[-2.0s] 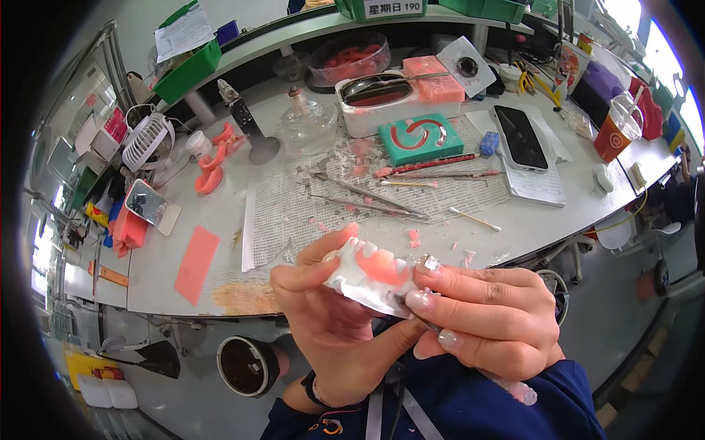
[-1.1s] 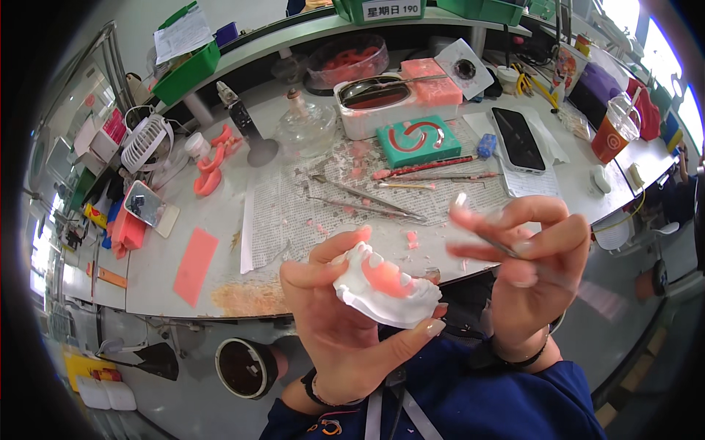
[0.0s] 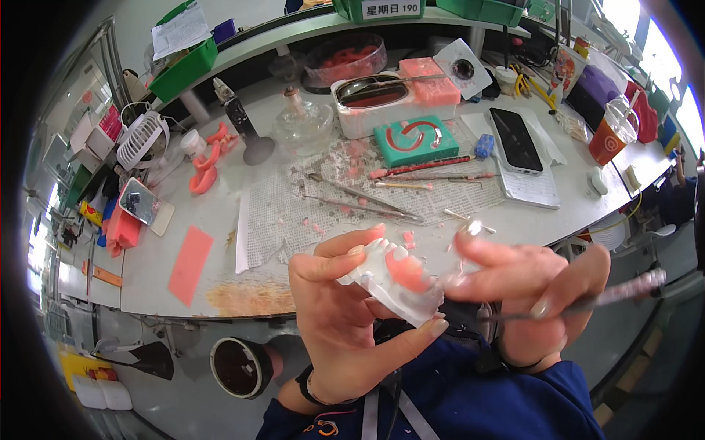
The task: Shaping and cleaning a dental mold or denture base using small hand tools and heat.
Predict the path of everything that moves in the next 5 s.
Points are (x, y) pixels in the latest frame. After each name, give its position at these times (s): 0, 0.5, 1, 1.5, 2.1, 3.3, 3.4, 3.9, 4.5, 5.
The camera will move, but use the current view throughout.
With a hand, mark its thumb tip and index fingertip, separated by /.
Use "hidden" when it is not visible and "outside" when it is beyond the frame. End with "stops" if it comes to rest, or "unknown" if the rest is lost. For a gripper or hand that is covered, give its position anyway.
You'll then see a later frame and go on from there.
white dental cast with pink wax: (397, 282) (379, 281) (387, 279) (397, 282) (402, 286) (393, 283) (390, 279) (375, 277) (387, 289) (385, 296)
flat-handled metal scalpel: (573, 305) (522, 325) (525, 324) (534, 326) (540, 322) (523, 319) (517, 320) (542, 222) (514, 326) (502, 334)
left hand: (435, 334)/(362, 254) (432, 314)/(355, 271) (433, 318)/(359, 268) (436, 331)/(367, 261) (433, 339)/(371, 255) (438, 331)/(366, 266) (436, 322)/(359, 267) (396, 316)/(387, 218) (456, 345)/(393, 251) (446, 339)/(381, 259)
right hand: (539, 355)/(547, 285) (444, 349)/(488, 304) (455, 308)/(492, 301) (467, 311)/(505, 303) (470, 319)/(505, 308) (457, 347)/(499, 303) (443, 349)/(491, 301) (571, 231)/(535, 229) (443, 349)/(484, 318) (432, 352)/(471, 330)

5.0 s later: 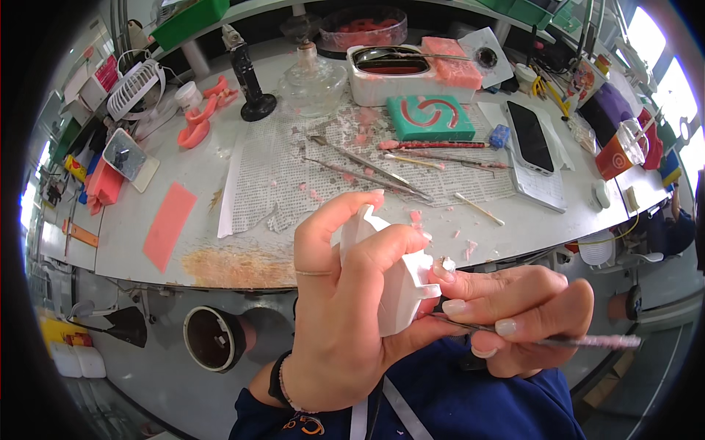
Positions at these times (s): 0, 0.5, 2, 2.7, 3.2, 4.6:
white dental cast with pink wax: (401, 280) (400, 276) (407, 288) (414, 287) (420, 291) (423, 293)
flat-handled metal scalpel: (534, 335) (536, 328) (516, 372) (536, 330) (577, 263) (522, 351)
left hand: (466, 337)/(400, 236) (467, 353)/(404, 230) (439, 319)/(417, 238) (444, 298)/(426, 242) (461, 365)/(433, 234) (474, 353)/(433, 240)
right hand: (452, 351)/(502, 328) (475, 347)/(515, 317) (449, 340)/(498, 347) (471, 315)/(530, 316) (622, 276)/(585, 249) (454, 354)/(512, 330)

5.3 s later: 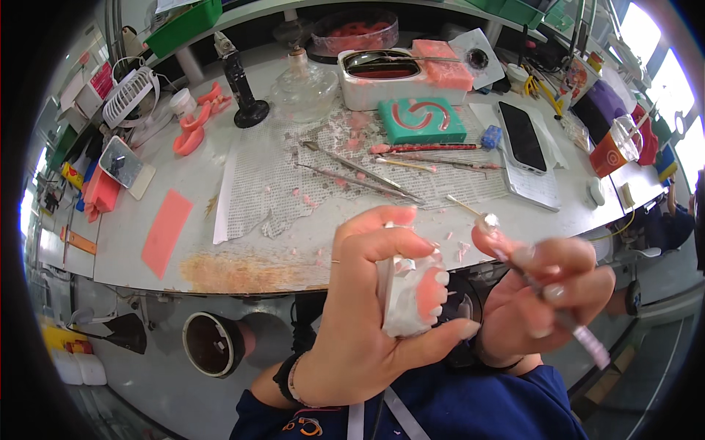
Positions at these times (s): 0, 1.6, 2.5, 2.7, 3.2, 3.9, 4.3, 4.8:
white dental cast with pink wax: (412, 291) (379, 311) (376, 283) (370, 269) (95, 185) (177, 83) stops
flat-handled metal scalpel: (548, 299) (541, 258) (506, 332) (513, 325) (333, 195) stops
black handheld gas torch: (239, 81) (239, 81) (239, 81) (239, 81) (239, 81) (348, 36) (301, 67) (239, 75)
left hand: (470, 356)/(416, 237) (368, 322)/(413, 275) (436, 338)/(387, 246) (441, 321)/(383, 232) (87, 205)/(86, 152) (191, 118)/(171, 45) (194, 118)/(173, 36) (191, 117)/(158, 32)
right hand: (543, 346)/(558, 281) (577, 260)/(548, 247) (414, 340)/(466, 323) (423, 302)/(481, 297) (279, 139)/(281, 102) outside/(328, 19) (303, 4)/(284, 65) (242, 33)/(264, 86)

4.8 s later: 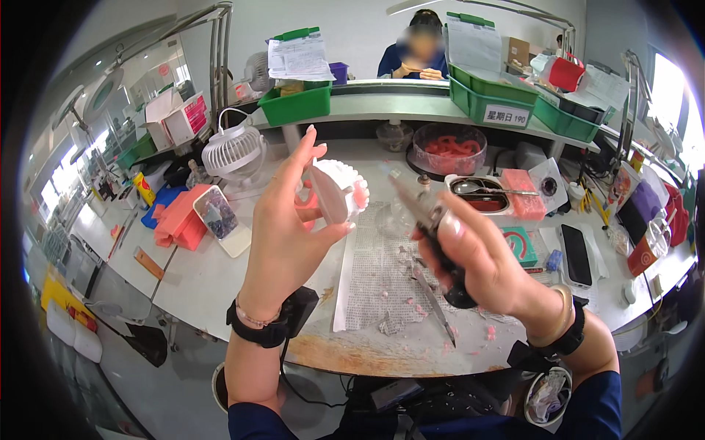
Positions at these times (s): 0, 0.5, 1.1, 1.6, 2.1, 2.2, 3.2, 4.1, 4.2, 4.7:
white dental cast with pink wax: (337, 191) (339, 192) (335, 190) (325, 209) (237, 177) (225, 171) (477, 360) (463, 378) (460, 378) (467, 374)
black handheld gas torch: (441, 244) (461, 240) (442, 255) (453, 252) (390, 219) (368, 217) (368, 225) stops
thin pointed metal wax carver: (450, 295) (450, 295) hidden hidden hidden hidden (561, 310) (541, 364) stops
left hand: (342, 228)/(318, 134) (356, 227)/(314, 142) (358, 229)/(311, 151) (264, 213)/(347, 163) (183, 211)/(275, 138) (183, 201)/(260, 130) (488, 396)/(468, 320) (486, 411)/(452, 344) (484, 410)/(450, 346) (491, 404)/(460, 339)
right hand: (442, 208)/(431, 237) (461, 199)/(445, 231) (418, 237)/(429, 244) (480, 278)/(428, 250) (420, 171)/(364, 194) (379, 191)/(356, 199) (549, 312)/(545, 316) (509, 362)/(532, 346) (508, 362)/(538, 342) (501, 359)/(535, 343)

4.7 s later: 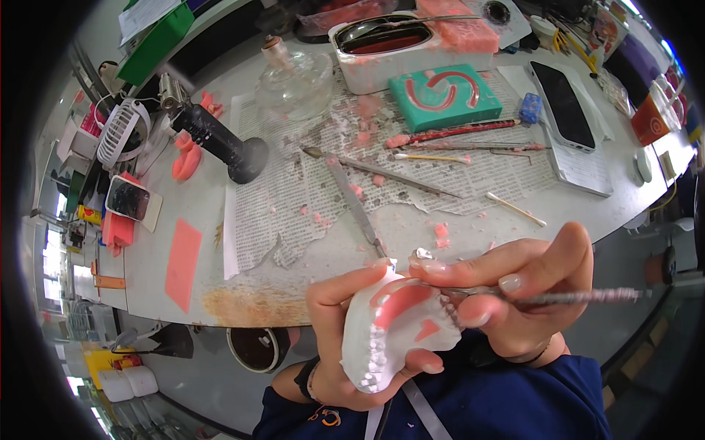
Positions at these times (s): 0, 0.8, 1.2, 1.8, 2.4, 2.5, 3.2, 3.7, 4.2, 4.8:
white dental cast with pink wax: (397, 328) (394, 328) (391, 328) (400, 329) (386, 321) (385, 320) (390, 327) (380, 326) stops
thin pointed metal wax carver: (534, 296) (529, 300) (519, 318) (547, 273) (581, 258) (546, 262) (539, 285) (537, 281) (536, 294) (535, 288)
left hand: (451, 369)/(371, 269) (449, 368)/(358, 270) (439, 368)/(360, 276) (448, 366)/(363, 273) (406, 380)/(369, 249) (402, 390)/(390, 254) (408, 410)/(379, 264) (384, 379)/(386, 258) (395, 372)/(398, 261) (374, 370)/(396, 257)
right hand: (438, 320)/(513, 276) (492, 331)/(526, 268) (438, 338)/(519, 290) (459, 298)/(514, 254) (604, 298)/(563, 245) (500, 289)/(520, 240) (452, 296)/(510, 271) (464, 305)/(526, 260) (442, 307)/(515, 273) (457, 324)/(523, 265)

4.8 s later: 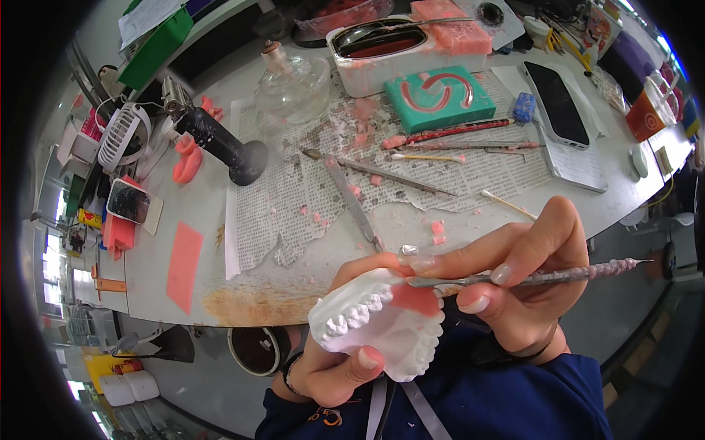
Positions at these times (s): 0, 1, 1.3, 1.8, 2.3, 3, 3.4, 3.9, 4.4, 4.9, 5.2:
white dental cast with pink wax: (379, 321) (383, 321) (384, 322) (366, 315) (374, 329) (381, 332) (384, 326) (288, 296) (275, 279) (277, 279) (270, 280)
thin pointed metal wax carver: (527, 278) (533, 277) (534, 277) (568, 224) (529, 306) (512, 332) (512, 323) (385, 181) (398, 180) stops
left hand: (373, 363)/(393, 255) (377, 361)/(405, 260) (377, 359)/(405, 261) (332, 342)/(396, 265) (353, 373)/(396, 266) (368, 372)/(403, 268) (393, 360)/(404, 259) (263, 324)/(287, 212) (275, 290)/(266, 216) (279, 289)/(272, 214) (281, 292)/(261, 215)
right hand: (452, 314)/(515, 257) (473, 282)/(531, 248) (456, 293)/(523, 259) (573, 239)/(559, 223) (441, 319)/(508, 271) (419, 324)/(492, 314) (437, 314)/(499, 291) (434, 215)/(440, 187) (544, 71)/(557, 54) (531, 79)/(551, 56) (486, 61)/(491, 38)

